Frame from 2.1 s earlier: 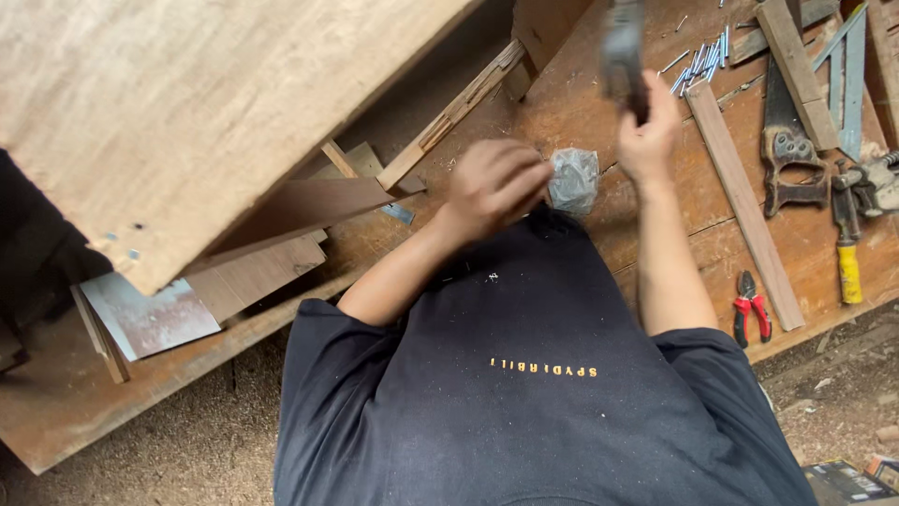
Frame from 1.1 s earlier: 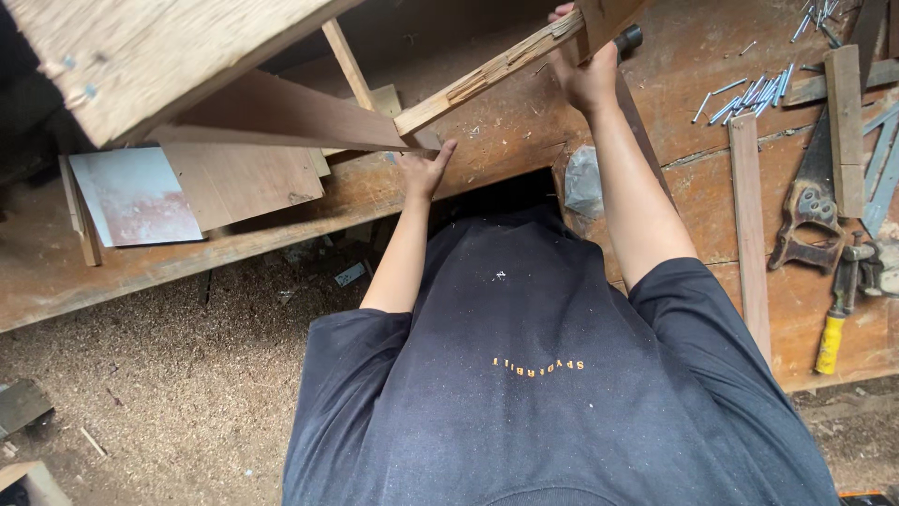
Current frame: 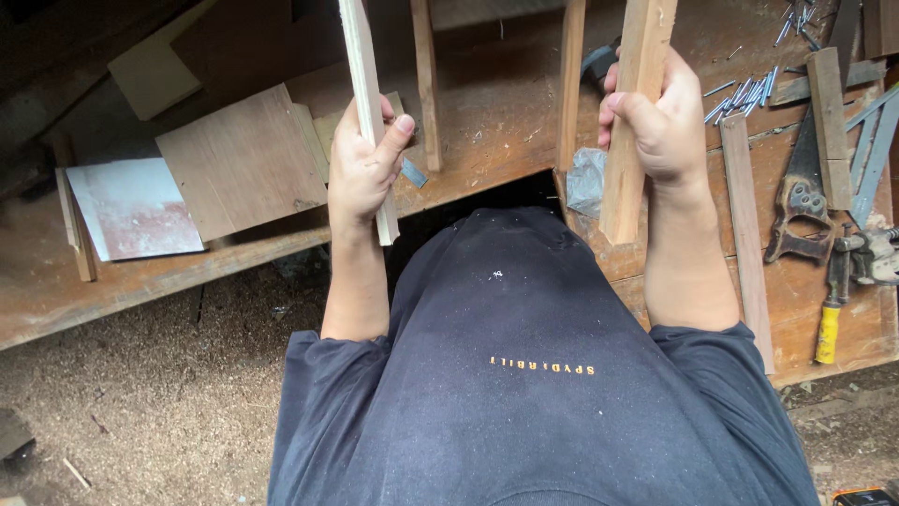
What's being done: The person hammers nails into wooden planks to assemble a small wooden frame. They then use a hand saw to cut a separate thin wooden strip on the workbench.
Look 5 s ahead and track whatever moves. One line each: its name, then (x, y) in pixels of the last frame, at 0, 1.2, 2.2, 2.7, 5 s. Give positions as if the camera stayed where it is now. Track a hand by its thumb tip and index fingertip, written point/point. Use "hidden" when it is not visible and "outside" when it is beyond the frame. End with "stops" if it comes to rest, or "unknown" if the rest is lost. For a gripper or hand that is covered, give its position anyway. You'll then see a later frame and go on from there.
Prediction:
wooden frame with legs: (506, 70) outside outside outside (840, 463)
hand saw: (805, 169) (805, 169) hidden hidden (749, 255)
left hand: (407, 116)/(392, 118) (493, 198)/(507, 98) (830, 429)/(891, 392) (893, 458)/outside (798, 263)/(820, 271)
right hand: (623, 95)/(625, 62) (701, 283)/(697, 234) outside outside (779, 342)/(811, 349)

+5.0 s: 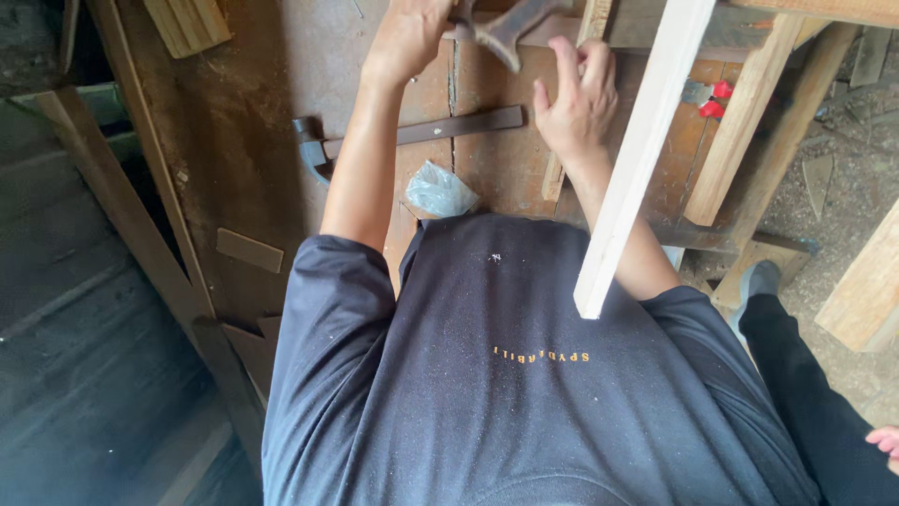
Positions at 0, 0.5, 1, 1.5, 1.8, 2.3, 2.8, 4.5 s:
claw hammer with wooden handle: (407, 135) (407, 135) (401, 128) (375, 124) (358, 120) (358, 120) (358, 120) hidden
hand saw: (506, 21) (471, 75) (492, 94) (479, 93) (476, 96) (498, 92) (513, 101) (515, 191)
small clear plastic bag: (440, 191) (440, 191) (440, 191) (440, 191) (409, 149) (354, 141) (354, 141) hidden
thin wooden strip: (435, 128) (435, 128) (435, 128) (435, 128) (435, 128) (435, 128) hidden (389, 249)
left hand: (445, 30)/(455, 8) (446, 119)/(418, 85) (435, 136)/(449, 119) (441, 158)/(414, 116) (438, 160)/(425, 117) (466, 91)/(465, 67) unknown
right hand: (542, 79)/(552, 49) (489, 112)/(495, 110) (491, 115)/(500, 108) (488, 124)/(497, 119) (489, 129)/(499, 121) (505, 136)/(515, 124) (526, 143)/(532, 136) (531, 212)/(536, 205)

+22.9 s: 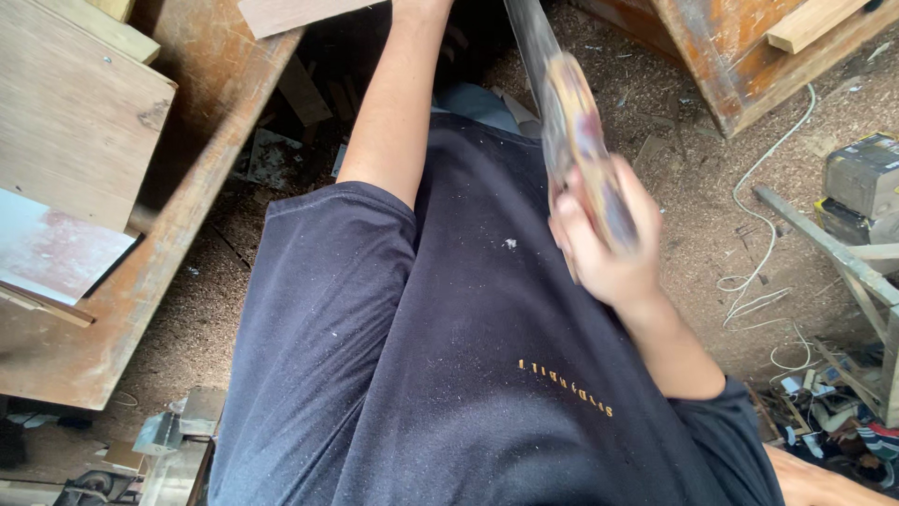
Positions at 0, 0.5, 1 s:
hand saw: (565, 105) (512, 37) (577, 129)
right hand: (560, 194)/(566, 171) (500, 60)/(501, 43) (569, 218)/(573, 204)

